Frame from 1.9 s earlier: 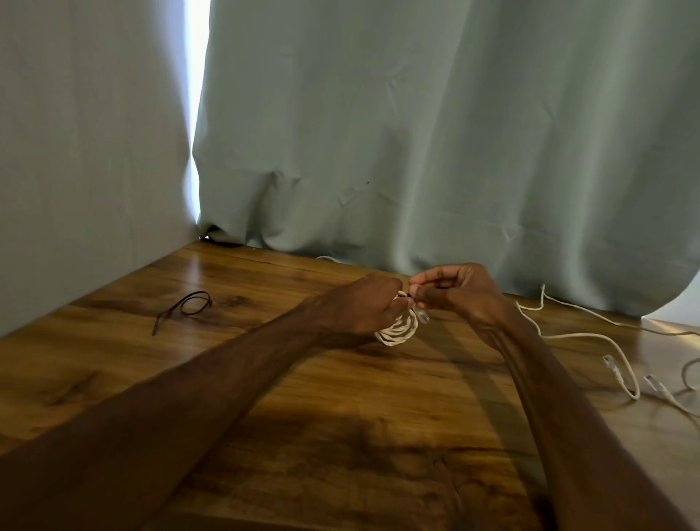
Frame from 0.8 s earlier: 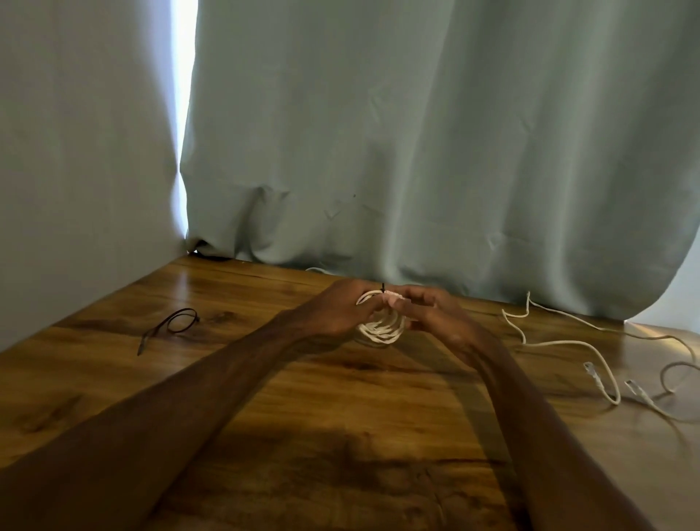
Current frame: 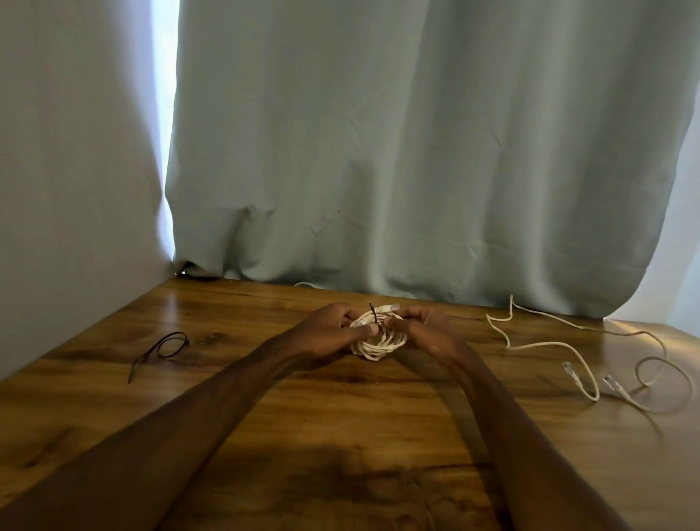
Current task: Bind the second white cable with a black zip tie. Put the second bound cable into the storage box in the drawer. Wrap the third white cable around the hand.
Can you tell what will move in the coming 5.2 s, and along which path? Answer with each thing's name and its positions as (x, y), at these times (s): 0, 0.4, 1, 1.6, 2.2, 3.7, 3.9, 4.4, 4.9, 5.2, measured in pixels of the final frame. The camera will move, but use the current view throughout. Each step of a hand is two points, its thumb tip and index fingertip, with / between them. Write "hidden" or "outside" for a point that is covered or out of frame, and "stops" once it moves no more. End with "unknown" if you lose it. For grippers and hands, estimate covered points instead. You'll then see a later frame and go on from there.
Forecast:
white cable: (378, 337) (375, 336) (407, 346) outside outside outside outside hidden hidden hidden
black zip tie: (374, 313) (371, 312) (413, 322) outside outside hidden hidden hidden hidden hidden
white cable: (558, 343) (558, 343) (558, 343) (558, 343) (558, 343) (558, 343) (555, 343) (573, 321) (563, 317) (554, 311)
left hand: (381, 330)/(371, 326) (369, 326)/(365, 325) (401, 332)/(394, 334) outside outside (455, 389)/(437, 382) (428, 385)/(419, 380) (429, 361)/(456, 309) (376, 328)/(384, 333) (388, 295)/(398, 310)
right hand: (388, 325)/(384, 316) (384, 318)/(375, 322) (426, 352)/(420, 335) outside outside (598, 401)/(611, 374) (557, 380)/(573, 381) (432, 362)/(437, 325) (414, 315)/(408, 315) (399, 291)/(389, 288)

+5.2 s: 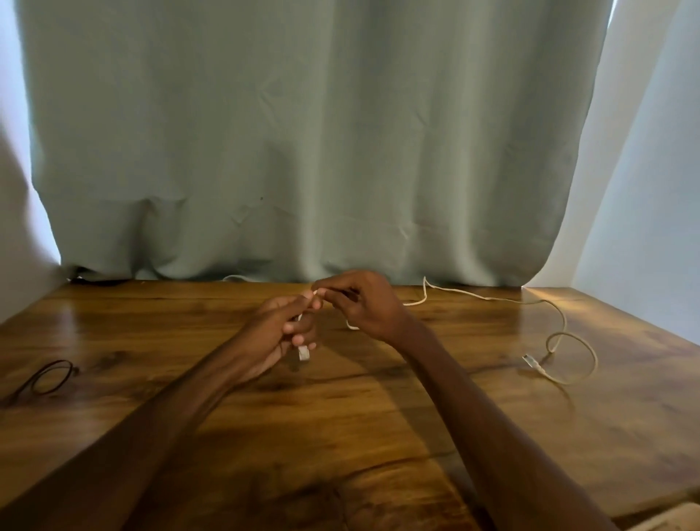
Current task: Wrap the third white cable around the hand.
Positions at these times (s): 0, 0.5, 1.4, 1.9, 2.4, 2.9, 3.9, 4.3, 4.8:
white cable: (472, 294) (419, 289) (420, 293) (415, 284) (409, 288) (395, 298) (396, 310) (380, 319) (308, 338)
left hand: (310, 295)/(320, 311) (287, 289)/(289, 260) (306, 321)/(325, 329) (319, 317)/(327, 325) (302, 306)/(324, 302) (276, 312)/(277, 300) (294, 295)/(314, 290) (275, 304)/(283, 307) (315, 297)/(319, 363)
right hand: (322, 289)/(312, 286) (289, 328)/(293, 347) (316, 301)/(309, 307) (310, 319)/(311, 339) (286, 347)/(283, 350) (289, 348)/(289, 361) (288, 345)/(282, 356) (276, 354)/(271, 369) (317, 297)/(309, 295)

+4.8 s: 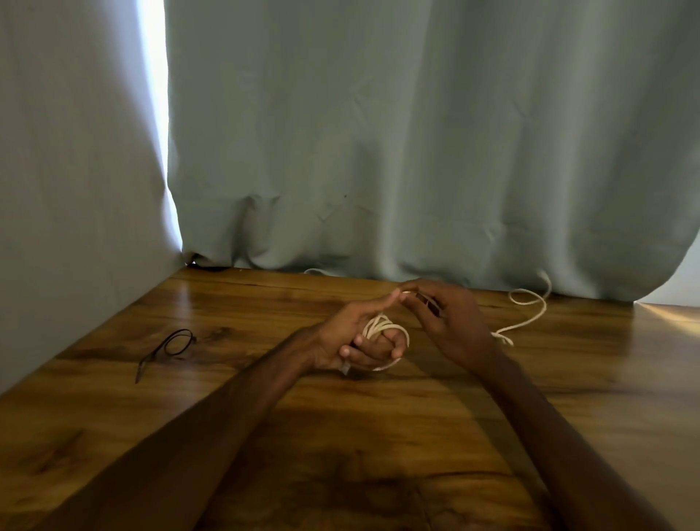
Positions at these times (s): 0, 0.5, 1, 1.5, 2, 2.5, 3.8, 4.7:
white cable: (385, 334) (369, 321) (356, 314) (331, 317) (362, 312) (388, 323) (375, 326) (362, 319)
left hand: (400, 293)/(402, 359) (392, 297)/(409, 302) (373, 295)/(374, 296) (342, 283)/(342, 284) (382, 298)/(374, 319) (398, 280)/(437, 349) (392, 292)/(405, 342) (385, 299)/(397, 301)
right hand: (402, 293)/(394, 291) (390, 337)/(387, 359) (371, 339)/(365, 356) (375, 329)/(375, 347) (386, 306)/(378, 314) (417, 291)/(406, 293) (401, 296)/(393, 299) (368, 338)/(371, 358)

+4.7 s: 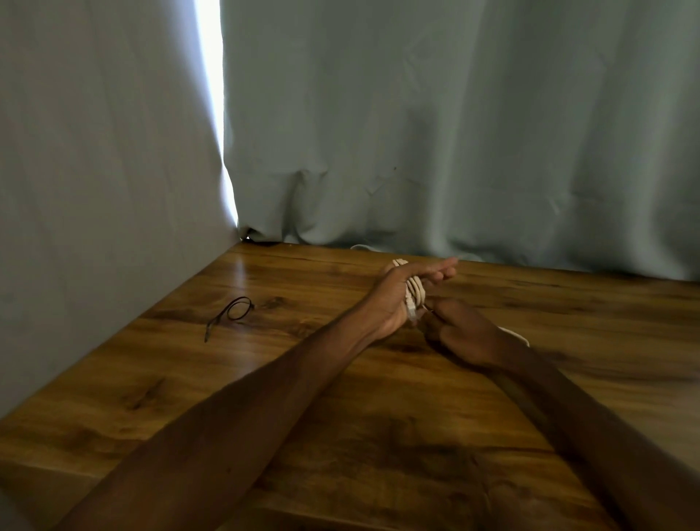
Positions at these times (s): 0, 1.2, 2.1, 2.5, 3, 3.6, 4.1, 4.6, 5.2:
white cable: (413, 291) (425, 292) (404, 285) (429, 301) (419, 300) (421, 290) (410, 286) (396, 281) (421, 299)
left hand: (439, 271)/(452, 273) (452, 266)/(477, 275) (414, 283)/(416, 308) (441, 297)/(453, 309) (440, 272)/(444, 276) (439, 263)/(454, 258) (424, 261)/(426, 255) (414, 268)/(407, 261) (427, 263)/(456, 278)
right hand: (419, 311)/(422, 331) (441, 310)/(430, 319) (428, 309)/(423, 307) (446, 289)/(434, 297) (441, 282)/(427, 276) (418, 314)/(411, 308) (411, 310)/(407, 304) (401, 315)/(402, 302) (435, 279)/(431, 271)

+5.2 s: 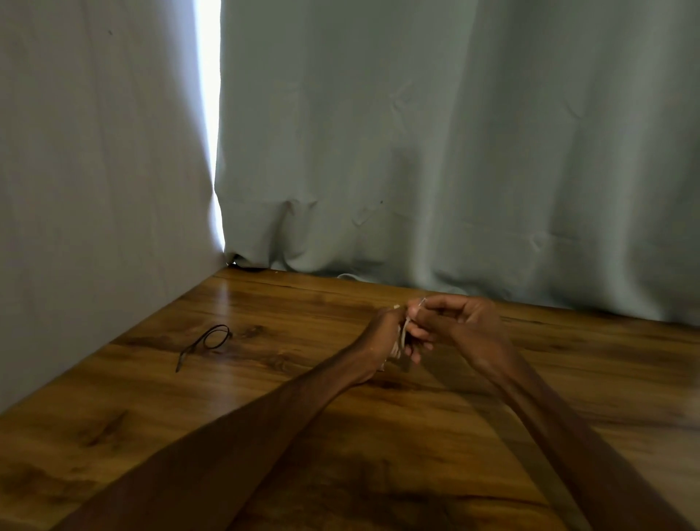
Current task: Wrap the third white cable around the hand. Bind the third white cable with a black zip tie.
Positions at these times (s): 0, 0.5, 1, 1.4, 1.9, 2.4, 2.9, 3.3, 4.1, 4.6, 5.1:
white cable: (401, 334) (415, 343) (425, 344) (427, 348) (236, 288) (185, 302) (320, 316) (329, 317) (347, 320) (344, 312) (337, 313)
black zip tie: (205, 340) (205, 340) (205, 340) (205, 340) (205, 340) (238, 351) (337, 325) (344, 315) (386, 315) (375, 297) (368, 318)
left hand: (409, 298)/(436, 313) (426, 286)/(452, 331) (424, 299)/(435, 335) (441, 301)/(442, 343) (223, 260)/(231, 275) (173, 274)/(178, 296) (313, 289)/(319, 306) unknown
right hand: (414, 315)/(411, 307) (422, 313)/(416, 322) (437, 304)/(430, 321) (448, 297)/(443, 319) (266, 321)/(263, 305) (252, 344)/(236, 345) (347, 322)/(342, 333) (356, 317)/(357, 318) (390, 307)/(384, 313) (383, 303)/(378, 299) (383, 326)/(395, 300)

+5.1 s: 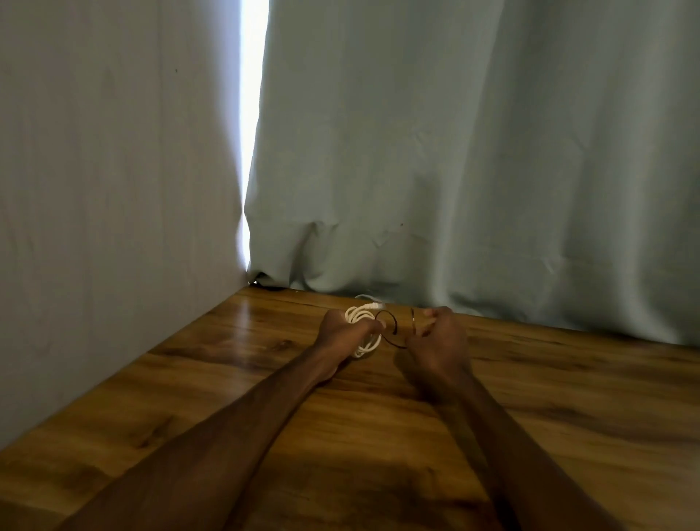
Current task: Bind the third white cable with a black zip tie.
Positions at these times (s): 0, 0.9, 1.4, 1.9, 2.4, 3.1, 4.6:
white cable: (364, 328) (356, 327) (354, 317) (368, 318) (374, 321) (371, 335) (387, 330)
black zip tie: (397, 333) (375, 307) (376, 325) (382, 330) (391, 353) (393, 355) hidden
left hand: (384, 324)/(368, 323) (366, 322)/(357, 322) (373, 311)/(360, 311) (382, 324)/(379, 322) (387, 323)/(384, 326) (385, 315)/(383, 335) (391, 291)/(389, 343)
right hand: (411, 341)/(421, 316) (378, 348)/(370, 336) (390, 338)/(379, 333) (377, 344)/(377, 353) (396, 346)/(391, 350) (385, 330)/(391, 341) (377, 319)/(379, 334)

